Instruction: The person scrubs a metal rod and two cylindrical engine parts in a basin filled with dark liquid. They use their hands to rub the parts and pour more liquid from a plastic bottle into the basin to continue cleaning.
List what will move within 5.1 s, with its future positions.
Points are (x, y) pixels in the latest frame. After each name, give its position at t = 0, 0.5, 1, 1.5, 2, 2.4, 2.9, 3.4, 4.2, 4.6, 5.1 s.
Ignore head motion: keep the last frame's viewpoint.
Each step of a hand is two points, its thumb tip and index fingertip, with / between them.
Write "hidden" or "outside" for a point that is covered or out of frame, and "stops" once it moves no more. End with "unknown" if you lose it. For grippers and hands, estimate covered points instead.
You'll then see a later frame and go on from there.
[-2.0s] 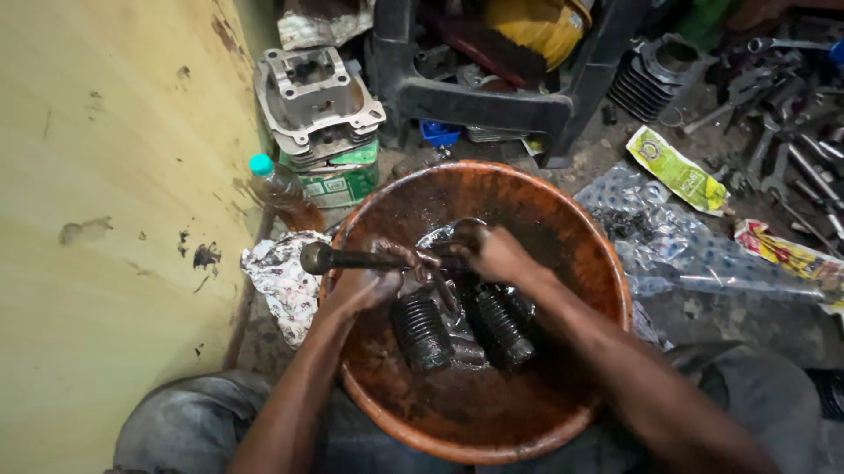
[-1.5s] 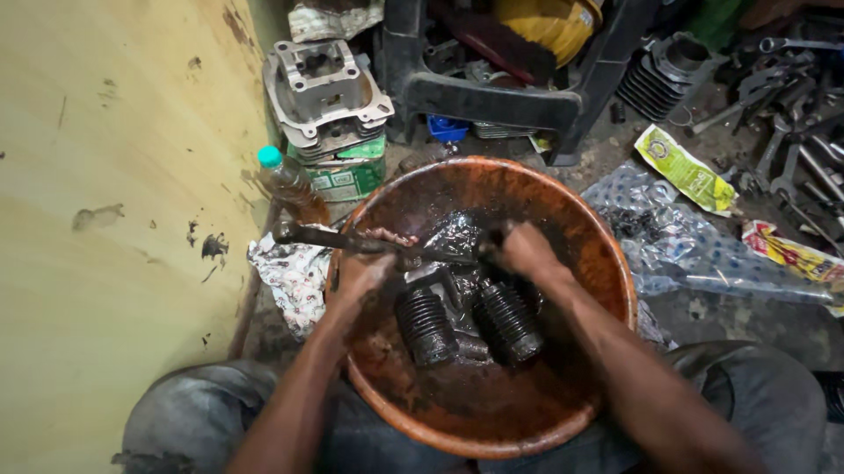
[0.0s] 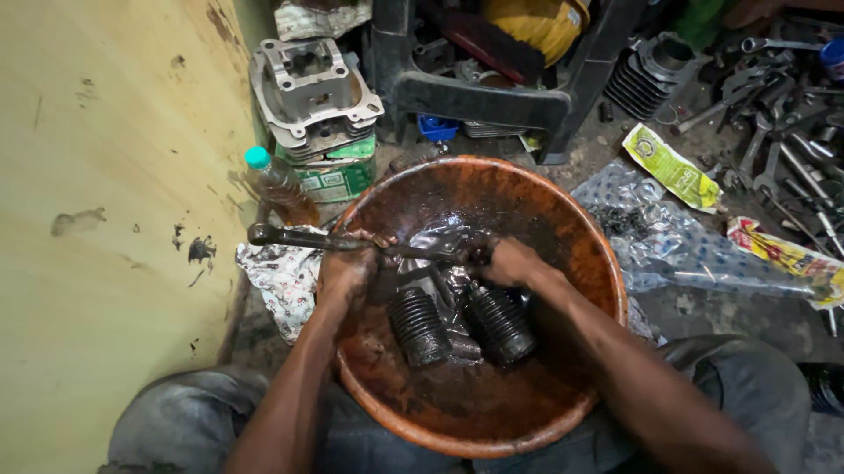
long metal rod with ring ends: (363, 245) (359, 246) (365, 249) (354, 248) (352, 238) (330, 232) (336, 220) (325, 223) (325, 227) stops
left hand: (373, 249)/(373, 242) (376, 249)/(377, 246) (383, 253)/(376, 236) (384, 244)/(386, 245) (373, 246)/(371, 245) (344, 229)/(339, 219) (357, 227)/(320, 204) (344, 219)/(323, 218) (350, 224)/(328, 220) (344, 216)/(326, 215) (342, 218)/(331, 224)
right hand: (477, 271)/(465, 255) (477, 262)/(464, 208) (470, 262)/(461, 203) (471, 208)/(455, 202) (476, 207)/(470, 191) (493, 215)/(483, 196) (477, 257)/(474, 242) (478, 235)/(463, 212) (508, 199)/(496, 198) (489, 254)/(474, 237) (472, 235)/(465, 236)

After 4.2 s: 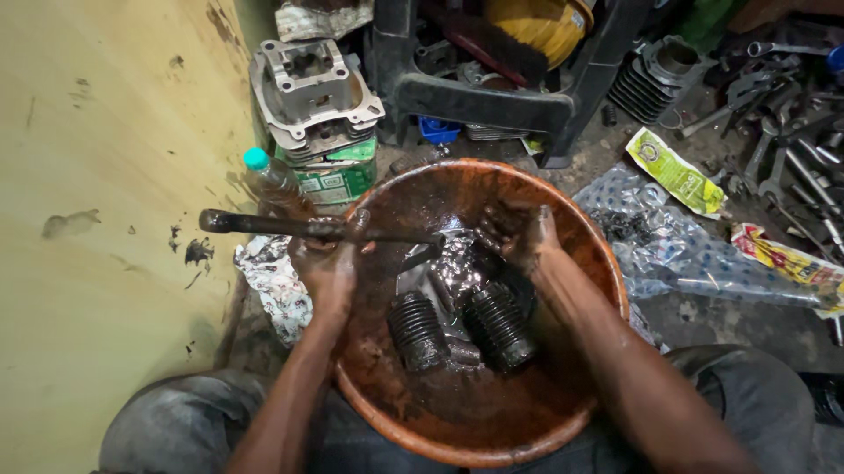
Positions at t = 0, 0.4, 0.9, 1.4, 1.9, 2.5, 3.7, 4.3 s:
long metal rod with ring ends: (327, 230) (328, 233) (324, 235) (330, 237) (340, 233) (345, 233) (323, 232) (334, 235)
left hand: (352, 227)/(331, 223) (347, 219)/(328, 218) (344, 222)/(333, 227) (345, 217)/(332, 226) (360, 223)/(355, 216) (366, 243)/(362, 223) (340, 210)/(328, 221) (338, 217)/(337, 226)
right hand: (511, 205)/(499, 203) (491, 259)/(476, 242) (474, 240)/(467, 241) (480, 236)/(472, 205) (457, 214)/(453, 197) (498, 217)/(498, 196) (476, 229)/(465, 231) (476, 234)/(476, 225)

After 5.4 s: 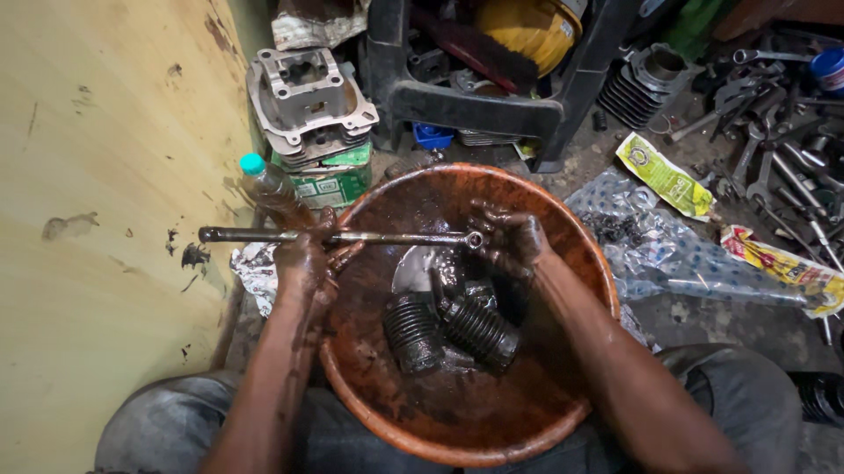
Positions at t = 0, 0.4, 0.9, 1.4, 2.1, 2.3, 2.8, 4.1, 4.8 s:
long metal rod with ring ends: (342, 237) (349, 241) (356, 243) (351, 245) (325, 237) (322, 237) (350, 229) (354, 251) (352, 270)
left hand: (327, 223)/(337, 229) (334, 228)/(341, 230) (342, 237)/(351, 235) (347, 229)/(351, 228) (328, 219)/(329, 230) (331, 217)/(327, 231) (361, 238)/(347, 224) (416, 283)/(412, 282) (416, 284)/(396, 278)
right hand: (492, 217)/(472, 206) (491, 208)/(466, 198) (500, 210)/(472, 199) (486, 210)/(471, 212) (495, 258)/(492, 249) (484, 262)/(490, 252) (475, 262)/(481, 253) (466, 261)/(478, 256) (489, 272)/(473, 252)

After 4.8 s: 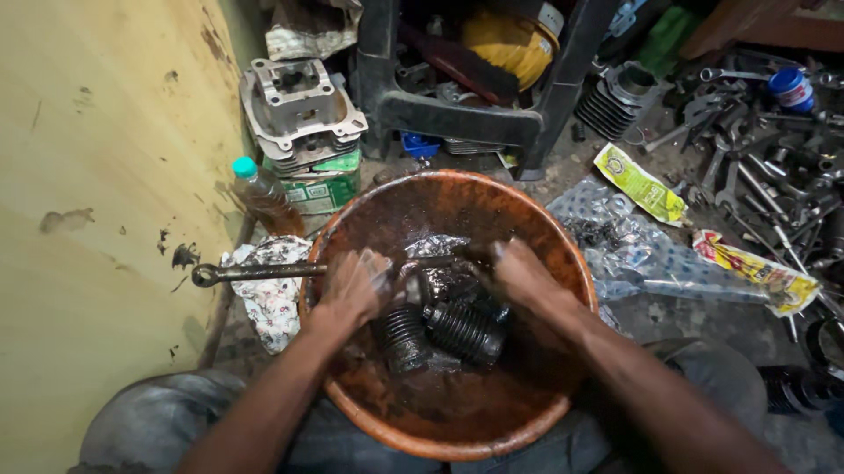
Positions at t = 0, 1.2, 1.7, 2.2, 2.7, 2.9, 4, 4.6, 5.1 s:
left hand: (403, 282)/(384, 277) (403, 293)/(372, 274) (357, 277)/(360, 260) (394, 268)/(377, 264) (392, 272)/(370, 267) (392, 272)/(371, 267) (400, 276)/(380, 272) stops
right hand: (474, 269)/(459, 250) (490, 269)/(469, 240) (480, 242)/(471, 222) (475, 235)/(462, 232) (472, 238)/(461, 230) (470, 237)/(461, 229) (462, 237)/(455, 227) (465, 236)/(456, 221) (467, 242)/(460, 232)

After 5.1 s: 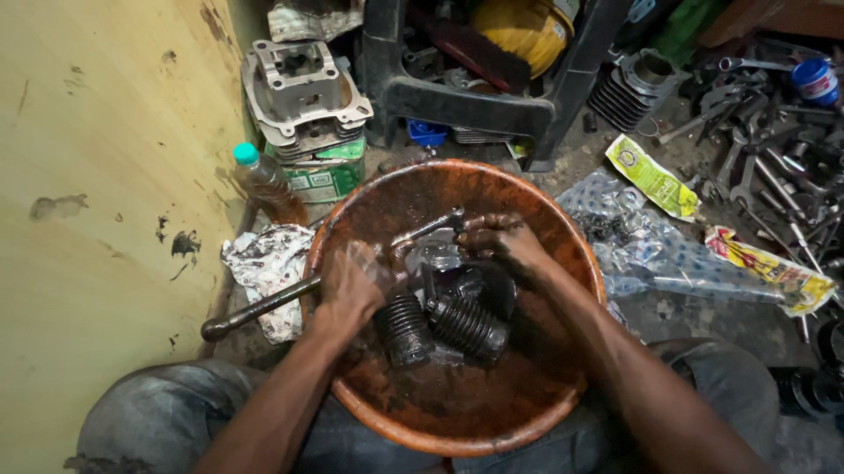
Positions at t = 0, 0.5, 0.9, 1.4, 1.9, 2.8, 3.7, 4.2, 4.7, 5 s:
long metal rod with ring ends: (334, 273) (338, 272) (334, 272) (335, 273) (324, 271) (323, 263) (333, 252) (332, 253) (333, 257) (327, 260)
left hand: (400, 271)/(378, 268) (401, 271)/(381, 270) (398, 268)/(378, 268) (400, 270)/(380, 270) (403, 275)/(382, 273) (413, 283)/(394, 288) (420, 258)/(404, 256) (423, 269)/(397, 268) (422, 274)/(398, 267) (416, 271)/(394, 263)
right hand: (472, 236)/(464, 225) (463, 233)/(459, 226) (473, 251)/(464, 240) (515, 243)/(512, 233) (478, 258)/(453, 208) (478, 295)/(474, 269) (474, 250)/(442, 210) (488, 269)/(485, 268) (487, 287)/(495, 273) (492, 250)/(489, 203)

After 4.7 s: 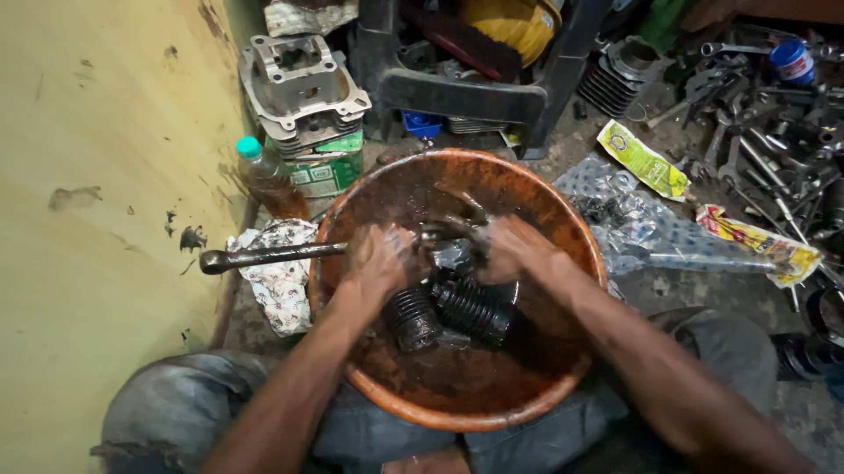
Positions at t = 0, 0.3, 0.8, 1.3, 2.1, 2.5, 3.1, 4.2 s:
long metal rod with ring ends: (335, 248) (329, 250) (316, 257) (319, 263) (324, 264) (312, 268) (335, 260) (333, 263)
left hand: (423, 259)/(400, 255) (417, 257)/(395, 251) (401, 244)/(383, 233) (390, 239)/(381, 236) (393, 250)/(387, 248) (387, 246)/(374, 248) (420, 259)/(407, 263) (389, 251)/(382, 242)
right hand: (488, 270)/(494, 256) (491, 232)/(485, 187) (492, 254)/(493, 238) (480, 267)/(478, 255) (465, 238)/(458, 209) (465, 235)/(461, 211) (489, 241)/(473, 208) (492, 249)/(496, 240)

